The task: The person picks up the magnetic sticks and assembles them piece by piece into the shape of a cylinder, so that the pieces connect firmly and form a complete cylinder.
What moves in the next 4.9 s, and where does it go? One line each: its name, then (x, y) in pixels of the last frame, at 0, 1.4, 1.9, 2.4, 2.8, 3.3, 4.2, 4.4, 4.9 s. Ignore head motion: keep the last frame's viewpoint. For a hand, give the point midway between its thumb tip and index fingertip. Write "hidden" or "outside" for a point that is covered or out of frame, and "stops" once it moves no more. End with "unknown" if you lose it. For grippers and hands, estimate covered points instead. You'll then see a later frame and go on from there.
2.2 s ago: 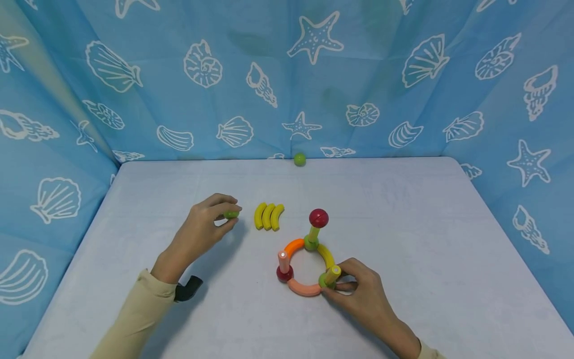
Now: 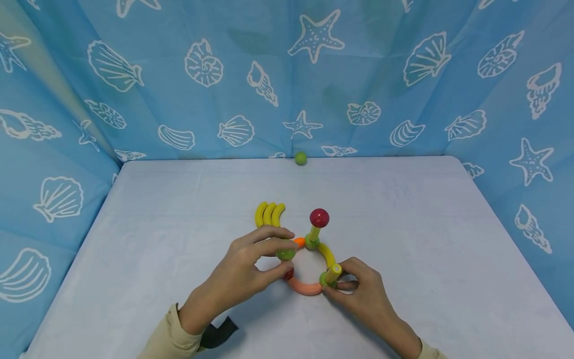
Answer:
left hand: (299, 254) (257, 234) (255, 208) (265, 205) (265, 206) (266, 209) (264, 213) (269, 212) (277, 213)

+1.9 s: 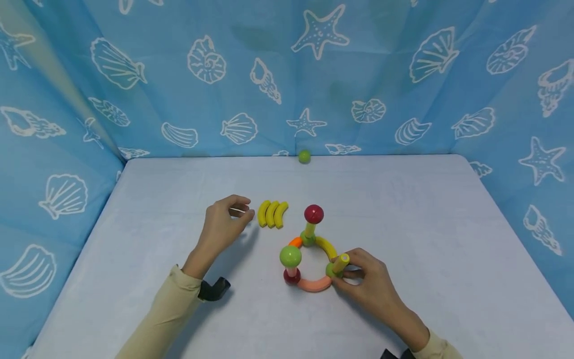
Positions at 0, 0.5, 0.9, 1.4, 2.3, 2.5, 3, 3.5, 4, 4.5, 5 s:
curved yellow magnetic stick: (262, 213) (262, 213) (263, 212) (260, 213) (256, 218) (262, 219) (272, 219) (280, 221) (286, 225) stops
left hand: (258, 206) (268, 204) (268, 205) (269, 208) (267, 211) (272, 211) (279, 212) (289, 214) (297, 219) (299, 219) (288, 227)

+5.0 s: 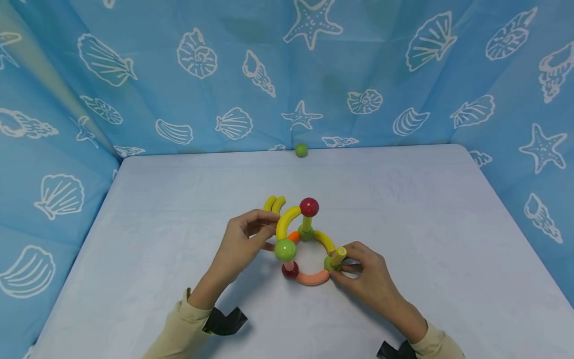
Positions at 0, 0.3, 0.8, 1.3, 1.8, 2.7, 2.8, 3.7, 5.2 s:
green magnetic ball: (285, 249) (285, 249) (285, 249) (284, 242) (289, 221) (294, 207) (294, 207) (295, 207) (337, 201)
curved yellow magnetic stick: (285, 218) (285, 218) (285, 218) (293, 214) (313, 206) (320, 201) (320, 201) (321, 201) (357, 220)
left hand: (284, 222) (287, 255) (296, 266) (295, 263) (295, 249) (293, 259) (298, 262) (314, 274) (300, 254)
right hand: (334, 264) (333, 265) (334, 265) (336, 272) (330, 284) (347, 248) (345, 243) (336, 241) (343, 269)

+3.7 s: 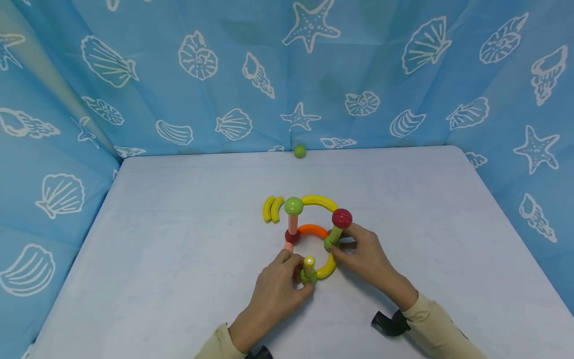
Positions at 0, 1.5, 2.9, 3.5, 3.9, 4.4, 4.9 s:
green magnetic ball: (293, 206) (335, 200) (333, 206) stops
curved yellow magnetic stick: (319, 200) (355, 219) (353, 224) stops
left hand: (313, 272) (299, 253) (298, 252) (289, 250) (255, 233) (247, 203) (265, 182)
right hand: (334, 240) (341, 267) (355, 217) stops

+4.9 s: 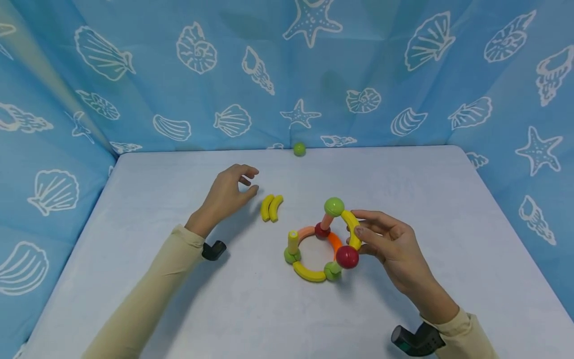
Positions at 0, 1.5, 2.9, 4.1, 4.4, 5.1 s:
green magnetic ball: (299, 150) (299, 150) (301, 153) (266, 158) (255, 164) (250, 196)
left hand: (263, 180) (293, 152) (306, 156) (276, 164) (265, 169) (261, 201)

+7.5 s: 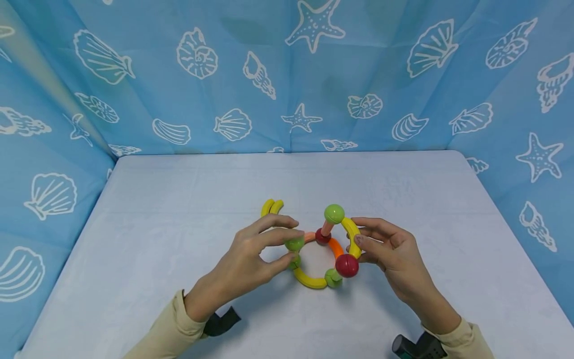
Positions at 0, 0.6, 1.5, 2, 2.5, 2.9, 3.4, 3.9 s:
left hand: (304, 245) (276, 227) (262, 209) (270, 202) (272, 203) (272, 206) (270, 208) (266, 203)

